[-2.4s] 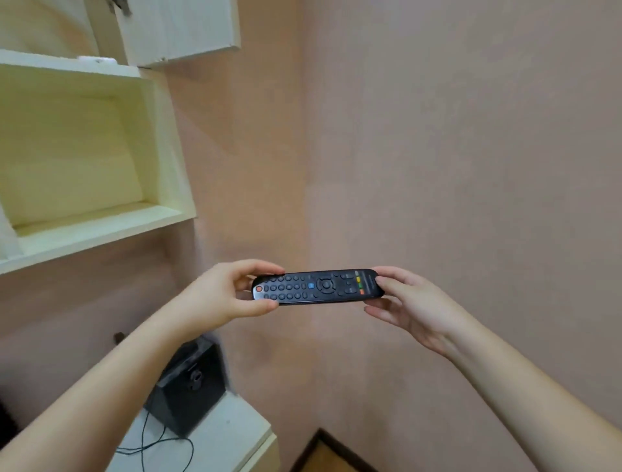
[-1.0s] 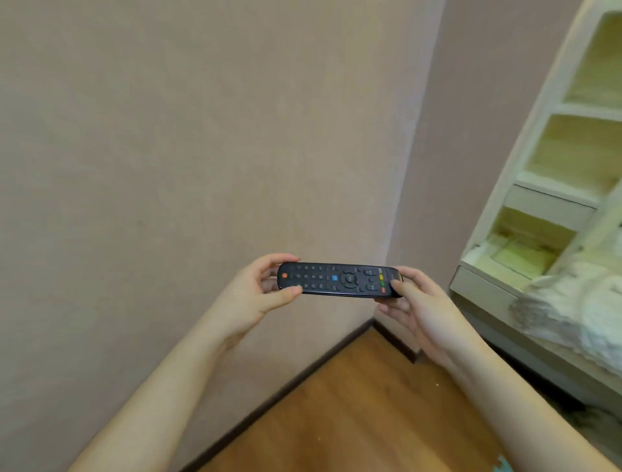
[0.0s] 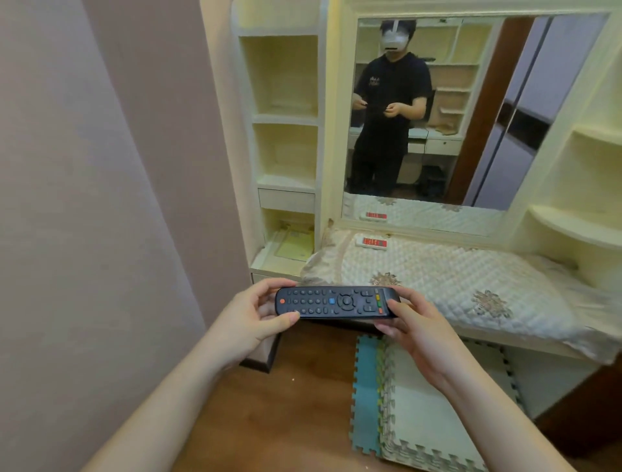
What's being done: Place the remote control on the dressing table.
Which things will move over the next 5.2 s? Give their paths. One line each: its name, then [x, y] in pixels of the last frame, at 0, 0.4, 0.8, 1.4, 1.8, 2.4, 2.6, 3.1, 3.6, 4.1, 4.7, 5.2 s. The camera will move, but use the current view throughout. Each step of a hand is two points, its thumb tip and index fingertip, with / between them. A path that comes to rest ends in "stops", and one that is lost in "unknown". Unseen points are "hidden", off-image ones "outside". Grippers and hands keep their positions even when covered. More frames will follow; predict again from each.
black TV remote control: [336, 302] [371, 296] [368, 299] [381, 295] [402, 281] [373, 252] [363, 243] [362, 240] [383, 248] [399, 258] stops
left hand: [295, 319]/[295, 288] [331, 307]/[333, 273] [325, 300]/[331, 271] [347, 294]/[352, 271] [376, 281]/[378, 262] [350, 248]/[352, 234] [338, 238]/[342, 224] [339, 234]/[343, 223] [366, 240]/[366, 232] [386, 237]/[392, 235] [393, 242]/[399, 243] [395, 241]/[400, 240]
right hand: [387, 300]/[385, 287] [423, 303]/[421, 291] [416, 311]/[419, 299] [425, 302]/[427, 294] [445, 283]/[444, 277] [404, 252]/[403, 248] [390, 244]/[390, 241] [386, 240]/[386, 238] [406, 248]/[405, 247] [414, 267]/[411, 265] [409, 271]/[405, 270] [410, 266]/[407, 270]

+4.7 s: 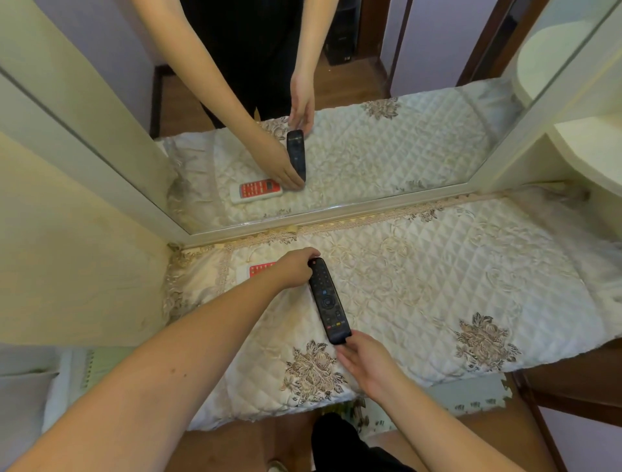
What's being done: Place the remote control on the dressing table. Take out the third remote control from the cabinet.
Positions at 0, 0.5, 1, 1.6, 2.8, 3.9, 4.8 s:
black TV remote control: [328, 300] [326, 299] [324, 287] [324, 287] [324, 287] hidden hidden
left hand: [304, 268]/[316, 254] [307, 268]/[316, 251] [289, 296]/[290, 276] [217, 345]/[201, 320] outside unknown
right hand: [346, 341]/[339, 332] [347, 336]/[342, 332] [338, 321]/[332, 318] [268, 325]/[270, 291] outside unknown

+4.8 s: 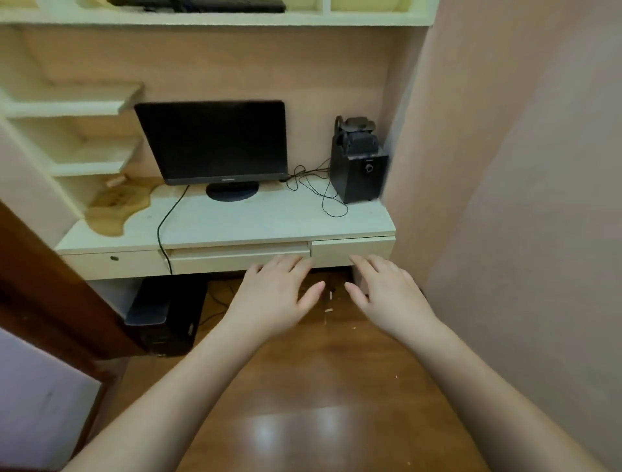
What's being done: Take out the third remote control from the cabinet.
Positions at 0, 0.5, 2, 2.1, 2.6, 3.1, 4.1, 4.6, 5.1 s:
left hand: [322, 281]/[313, 254] [310, 193]/[307, 173] outside outside outside outside outside outside outside
right hand: [347, 281]/[352, 253] [331, 196]/[333, 174] outside outside outside outside outside outside outside

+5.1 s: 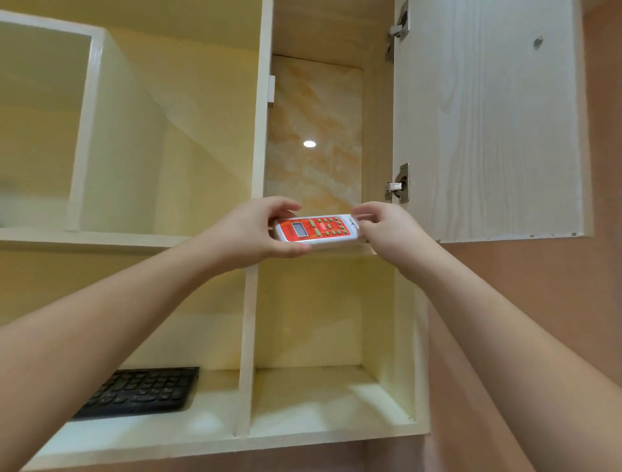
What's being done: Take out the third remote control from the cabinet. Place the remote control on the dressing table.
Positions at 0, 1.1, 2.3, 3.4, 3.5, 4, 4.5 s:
white and red remote control: [316, 230] outside hidden hidden hidden hidden hidden
left hand: [309, 251]/[301, 207] outside unknown
right hand: [366, 219]/[349, 209] outside unknown

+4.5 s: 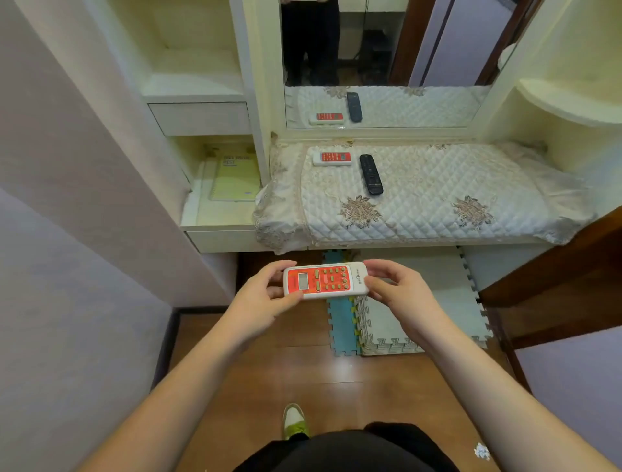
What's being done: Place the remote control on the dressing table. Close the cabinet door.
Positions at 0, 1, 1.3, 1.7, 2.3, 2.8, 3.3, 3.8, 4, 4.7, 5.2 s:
white and red remote control: [326, 279] [347, 208] [342, 203] [336, 197] [333, 195] [333, 193] [334, 192] [334, 192] [334, 192] [334, 192] hidden
left hand: [303, 293]/[298, 262] [330, 201]/[330, 193] [322, 195]/[322, 190] [318, 184]/[314, 182] [318, 184]/[314, 181] [318, 183]/[312, 181] [305, 191]/[302, 187] [322, 204]/[314, 194] [325, 210]/[312, 198] [212, 331]/[176, 321] outside
right hand: [367, 280]/[359, 266] [377, 201]/[371, 192] [370, 194]/[362, 189] [360, 191]/[355, 189] [359, 190]/[357, 188] [357, 187]/[356, 186] [352, 185]/[350, 185] [354, 197]/[355, 196] [353, 203]/[352, 200] [234, 292]/[217, 277] outside

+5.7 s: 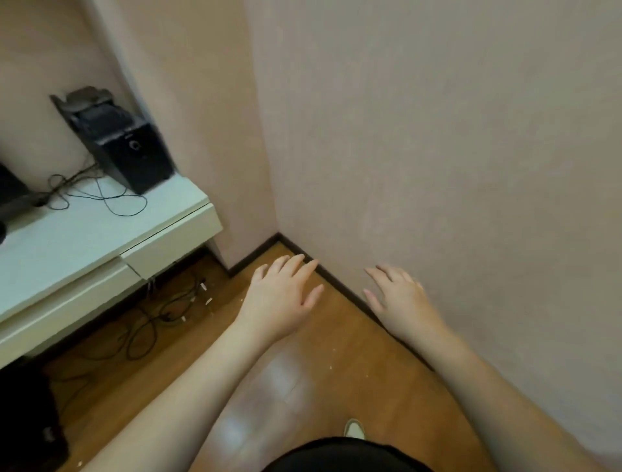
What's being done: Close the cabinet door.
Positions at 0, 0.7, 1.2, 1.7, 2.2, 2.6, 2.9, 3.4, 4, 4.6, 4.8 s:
left hand: [322, 283]/[315, 255] [186, 210]/[170, 186] outside outside outside outside outside outside outside unknown
right hand: [365, 289]/[367, 268] [239, 190]/[231, 172] [50, 99]/[45, 76] outside outside outside outside outside outside outside outside

